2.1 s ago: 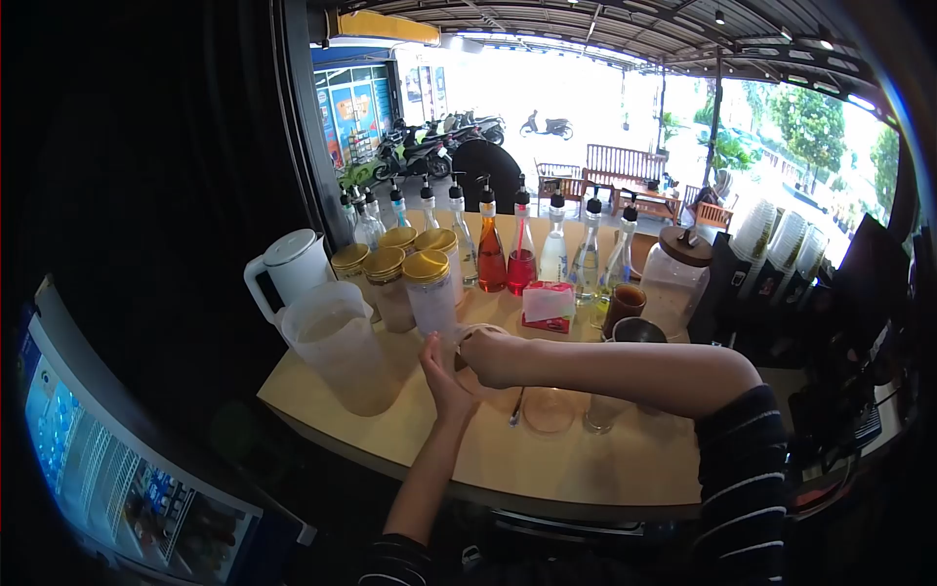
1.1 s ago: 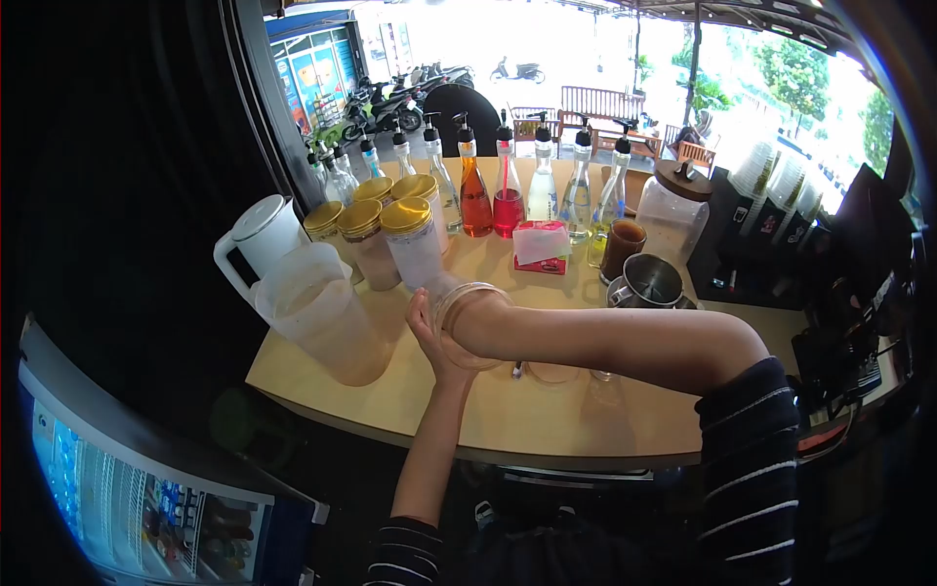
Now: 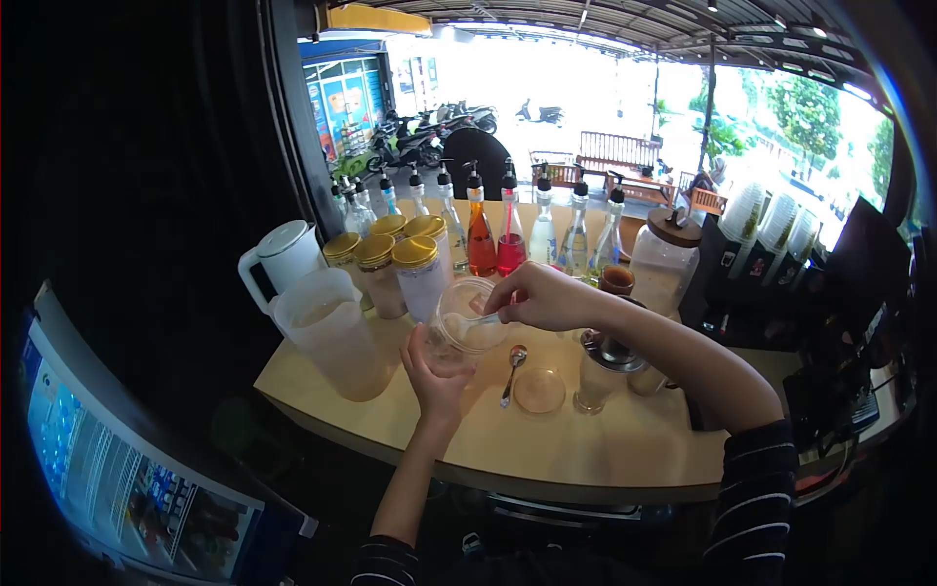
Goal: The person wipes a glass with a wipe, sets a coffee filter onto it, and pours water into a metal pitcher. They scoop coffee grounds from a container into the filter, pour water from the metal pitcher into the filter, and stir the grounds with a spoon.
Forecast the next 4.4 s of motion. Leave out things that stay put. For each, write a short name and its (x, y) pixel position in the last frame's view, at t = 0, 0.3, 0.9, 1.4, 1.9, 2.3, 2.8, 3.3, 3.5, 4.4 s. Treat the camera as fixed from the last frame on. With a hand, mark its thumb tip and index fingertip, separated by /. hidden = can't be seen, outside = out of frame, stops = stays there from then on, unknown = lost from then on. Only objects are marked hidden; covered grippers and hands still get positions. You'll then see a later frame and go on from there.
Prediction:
clear plastic coffee container: (463, 327) (441, 330) (446, 337) stops
white plastic scoop: (467, 322) (452, 321) (537, 288) (637, 300) (632, 296) (627, 295) (639, 300) (620, 322) (620, 322) (623, 300)
left hand: (476, 362)/(421, 325) (455, 370)/(400, 329) (488, 375)/(435, 356) stops
right hand: (509, 322)/(494, 317) (489, 317)/(472, 311) (607, 284)/(596, 281) (698, 305)/(688, 293) (692, 301)/(681, 292) (686, 301)/(676, 289) (699, 307)/(689, 296) (689, 327)/(679, 315) (689, 328)/(678, 316) (684, 314)/(676, 303)

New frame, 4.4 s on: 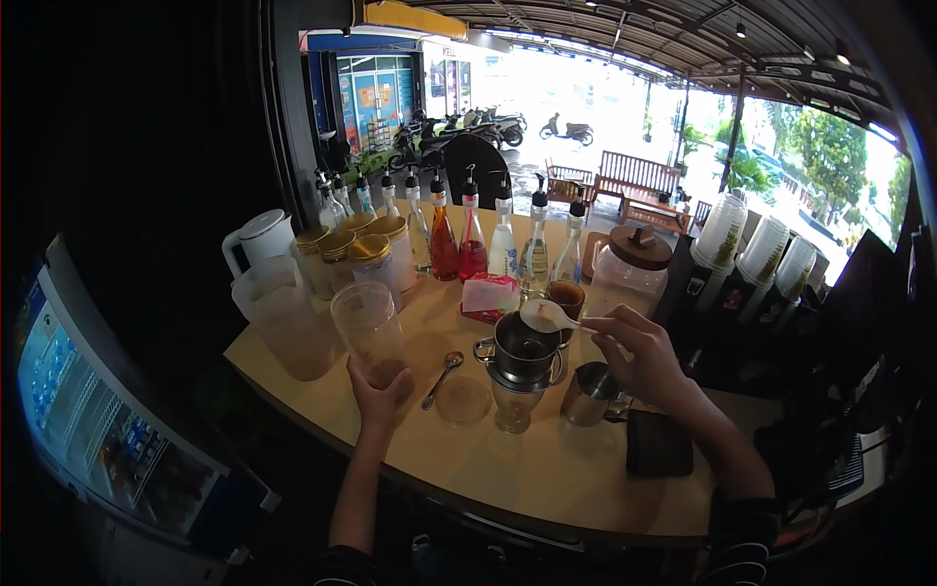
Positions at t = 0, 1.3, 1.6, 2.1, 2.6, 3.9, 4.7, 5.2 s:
white plastic scoop: (555, 318) (389, 355) stops
small steel pitcher: (590, 394) (590, 394) (590, 394) (597, 386) (608, 317) (571, 282) stops
left hand: (408, 373)/(366, 350) (472, 378)/(434, 326) (529, 383)/(507, 317) (530, 386)/(519, 335) stops
right hand: (598, 339)/(589, 325) (583, 317)/(579, 302) (631, 390)/(631, 387) (628, 382)/(626, 389) (662, 295)/(662, 305) (604, 266)/(613, 268) stops

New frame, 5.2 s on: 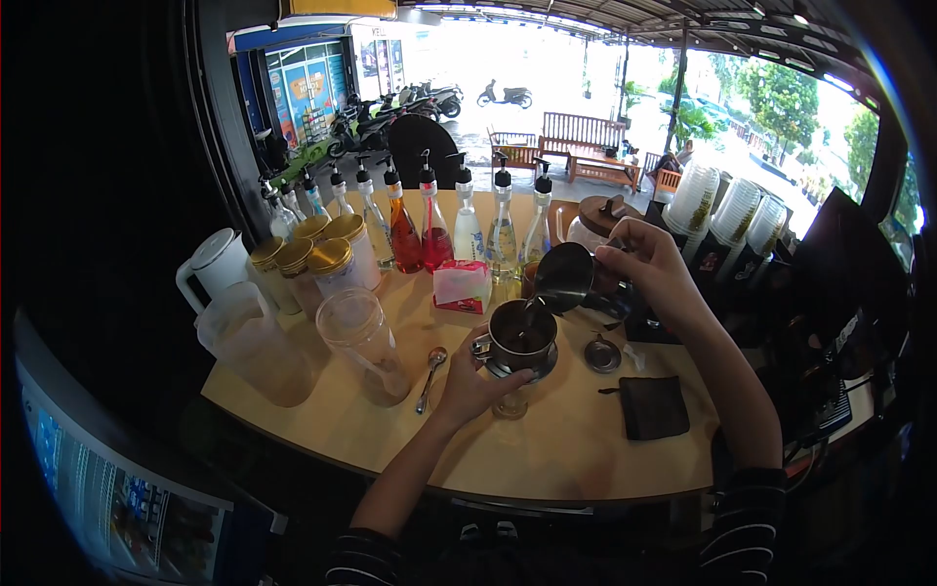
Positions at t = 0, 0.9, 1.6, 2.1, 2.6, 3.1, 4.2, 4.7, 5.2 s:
small steel pitcher: (577, 278) (593, 340) (566, 362) stops
metal spoon: (429, 378) (431, 367) (431, 322) (528, 305) (546, 326) (542, 327) (538, 322) (539, 313) (536, 304)
right hand: (598, 251)/(606, 253) (620, 314)/(626, 323) (595, 347)/(597, 351) (552, 365)/(531, 344) (563, 322)/(554, 315) (559, 326)/(551, 315) (547, 319)/(543, 312) (553, 306)/(547, 301) (552, 299)/(546, 291)

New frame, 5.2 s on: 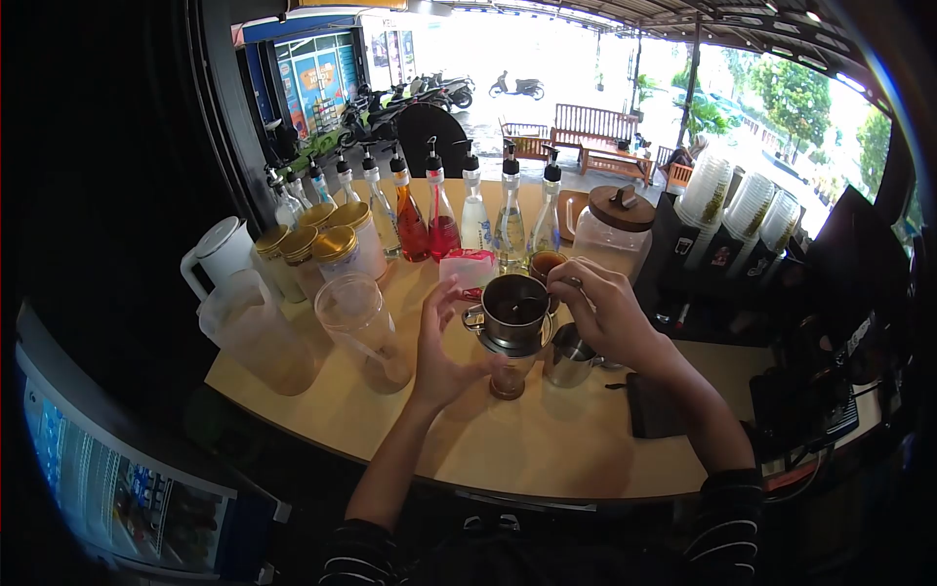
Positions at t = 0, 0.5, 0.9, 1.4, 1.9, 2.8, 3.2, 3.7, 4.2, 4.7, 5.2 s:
left hand: (511, 365)/(461, 284) (535, 336)/(504, 278) (535, 337)/(501, 278) (535, 339)/(499, 280) (530, 340)/(507, 267) (527, 339)/(505, 264) (520, 335)/(496, 263) (517, 333)/(490, 263) (519, 333)/(499, 262) (515, 339)/(517, 260) (525, 331)/(492, 261)

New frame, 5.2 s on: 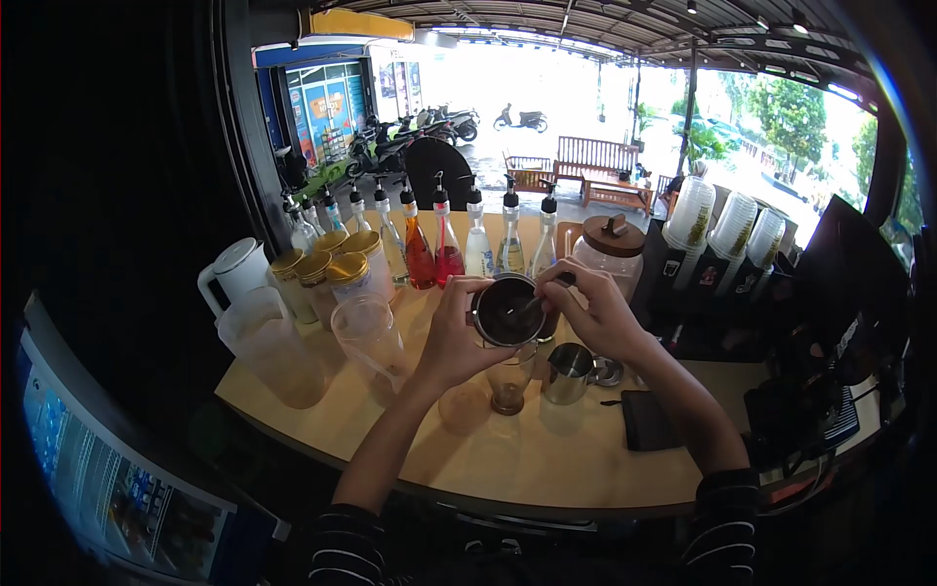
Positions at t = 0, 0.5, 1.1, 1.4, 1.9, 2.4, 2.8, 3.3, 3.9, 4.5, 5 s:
left hand: (520, 344)/(491, 282) (534, 338)/(485, 288) (506, 346)/(504, 278) (504, 354)/(513, 286) (506, 356)/(507, 285) (508, 357)/(504, 286) (515, 344)/(485, 285) (527, 339)/(476, 296) (529, 349)/(482, 300) (520, 350)/(497, 286) (506, 353)/(497, 289)
right hand: (547, 288)/(538, 287) (547, 296)/(541, 297) (549, 294)/(543, 298) (537, 294)/(538, 299) (521, 288)/(536, 293) (520, 287)/(531, 291) (534, 282)/(527, 290) (542, 307)/(536, 306) (549, 296)/(542, 304) (550, 289)/(542, 296) (532, 289)/(538, 293)

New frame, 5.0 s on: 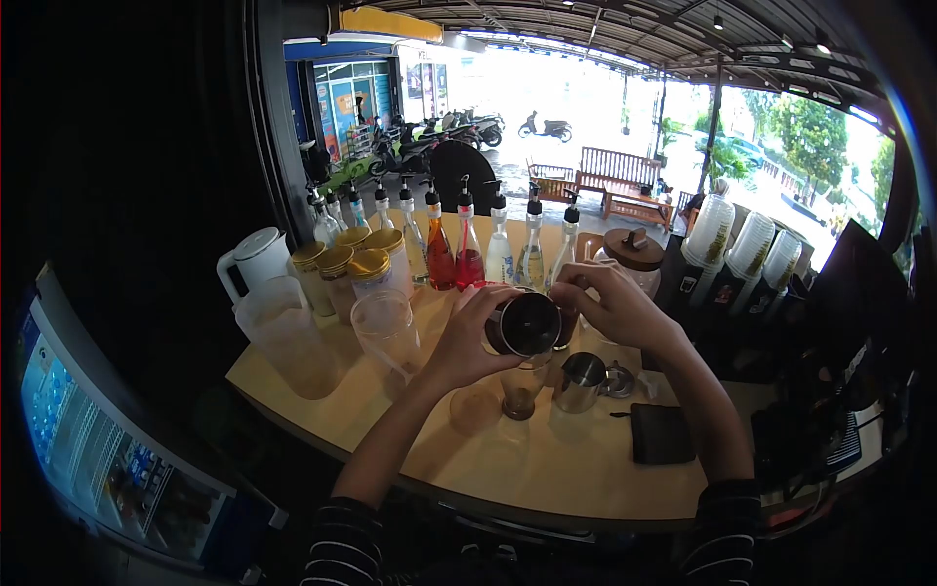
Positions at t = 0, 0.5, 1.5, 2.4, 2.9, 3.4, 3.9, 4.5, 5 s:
metal spoon: (553, 303) (542, 316) (538, 325) (549, 328) (549, 322) (547, 328) (555, 312) (551, 304) (562, 294)
right hand: (554, 296)/(559, 300) (534, 318)/(548, 310) (550, 341)/(539, 326) (557, 334)/(553, 324) (567, 321)/(557, 322) (565, 323)/(554, 321) (570, 307)/(558, 311) (557, 297)/(550, 301) (582, 275)/(573, 281)

